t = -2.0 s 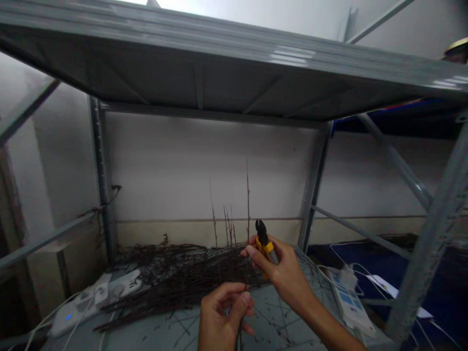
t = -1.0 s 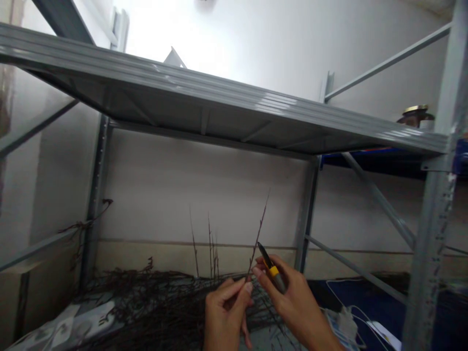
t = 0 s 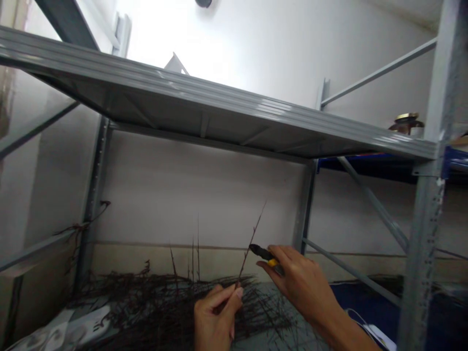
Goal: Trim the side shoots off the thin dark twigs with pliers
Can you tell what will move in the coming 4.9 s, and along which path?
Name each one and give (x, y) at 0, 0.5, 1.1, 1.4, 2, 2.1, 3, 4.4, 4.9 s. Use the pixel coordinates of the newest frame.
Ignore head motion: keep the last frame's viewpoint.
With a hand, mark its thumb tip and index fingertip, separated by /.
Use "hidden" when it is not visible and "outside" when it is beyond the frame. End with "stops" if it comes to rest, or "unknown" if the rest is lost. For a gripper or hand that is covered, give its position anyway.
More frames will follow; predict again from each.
yellow-handled cutting pliers: (271, 260) (280, 242) (279, 260) (270, 271) (280, 268) (278, 269) outside outside (265, 279)
small bunch of thin dark twigs: (219, 307) (219, 309) (210, 320) (229, 332) outside outside outside outside (238, 331)
left hand: (243, 289)/(244, 290) (246, 296)/(246, 292) (248, 294)/(251, 303) (243, 306)/(246, 298) outside outside outside outside unknown
right hand: (265, 262)/(268, 254) (278, 249)/(279, 239) (262, 265)/(266, 266) (253, 275)/(251, 272) (262, 269)/(260, 264) (262, 272)/(261, 265) outside outside (248, 281)/(249, 277)

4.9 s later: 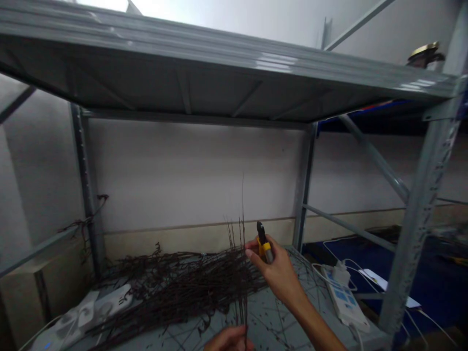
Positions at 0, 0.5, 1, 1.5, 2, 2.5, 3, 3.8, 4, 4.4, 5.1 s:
yellow-handled cutting pliers: (265, 246) (256, 251) (263, 258) (264, 254) (268, 245) (264, 245) (265, 247) (253, 257) (250, 268) (257, 270) (255, 272)
small bunch of thin dark twigs: (242, 292) (241, 276) (236, 278) (232, 288) (235, 283) (232, 283) (231, 288) (235, 268) (238, 271) (241, 271) (243, 267)
right hand: (248, 249)/(250, 246) (240, 255)/(243, 252) (256, 258)/(253, 248) (269, 254)/(259, 241) (255, 252)/(261, 246) (254, 255)/(255, 243) (256, 249)/(261, 253) (237, 264)/(241, 263) (235, 278)/(239, 275) (239, 279)/(245, 280) (244, 278)/(247, 266)

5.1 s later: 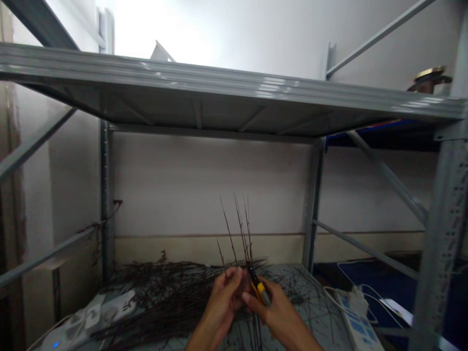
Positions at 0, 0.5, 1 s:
yellow-handled cutting pliers: (259, 288) (284, 262) (287, 228)
small bunch of thin dark twigs: (246, 281) (253, 273) (254, 270)
left hand: (241, 271)/(245, 277) (249, 272)/(253, 281) (263, 278)/(270, 283)
right hand: (247, 293)/(251, 280) (271, 264)/(273, 260) (276, 235)/(282, 231)

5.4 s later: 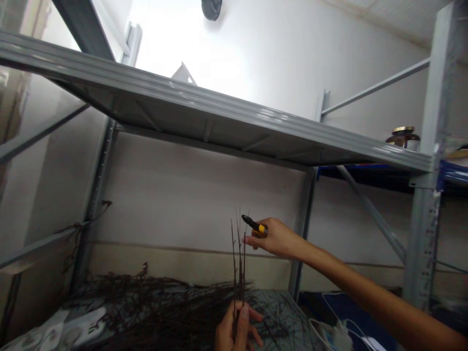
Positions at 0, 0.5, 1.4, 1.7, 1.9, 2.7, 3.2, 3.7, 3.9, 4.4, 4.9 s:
yellow-handled cutting pliers: (260, 229) (261, 229) (261, 260) (264, 263) (267, 263) (269, 268) (271, 265) (270, 266) (273, 267) (317, 261) (309, 279)
small bunch of thin dark twigs: (240, 292) (238, 293) (243, 303) (246, 304) (247, 302) (251, 303) (250, 303) (250, 302) (249, 303) (270, 309) (266, 314)
right hand: (244, 238)/(257, 245) (246, 234)/(254, 245) (243, 270)/(247, 271) (247, 269)/(249, 270) (249, 269)/(251, 270) (252, 272)/(262, 279) (257, 277)/(271, 269) (255, 272)/(273, 270) (257, 267)/(273, 271) (297, 258)/(310, 274) (288, 280)/(298, 289)

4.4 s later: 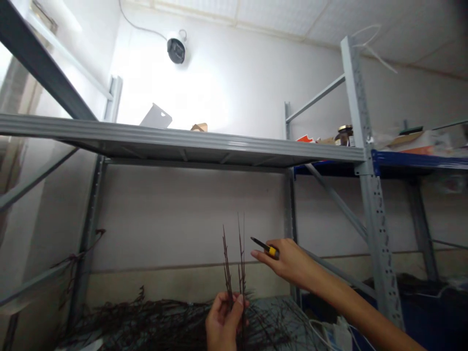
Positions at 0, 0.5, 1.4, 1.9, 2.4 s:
yellow-handled cutting pliers: (271, 252) (266, 268) (254, 262) (247, 269) (247, 270)
small bunch of thin dark twigs: (235, 300) (232, 305) (224, 296) (218, 297) (214, 299)
left hand: (243, 295)/(237, 301) (238, 295)/(233, 299) (229, 289)/(227, 293) (223, 289)/(221, 295) (217, 287)/(217, 292)
right hand: (253, 251)/(269, 264) (247, 271)/(261, 279) (238, 266)/(253, 272) (232, 275)/(248, 277) (231, 274)/(247, 284)

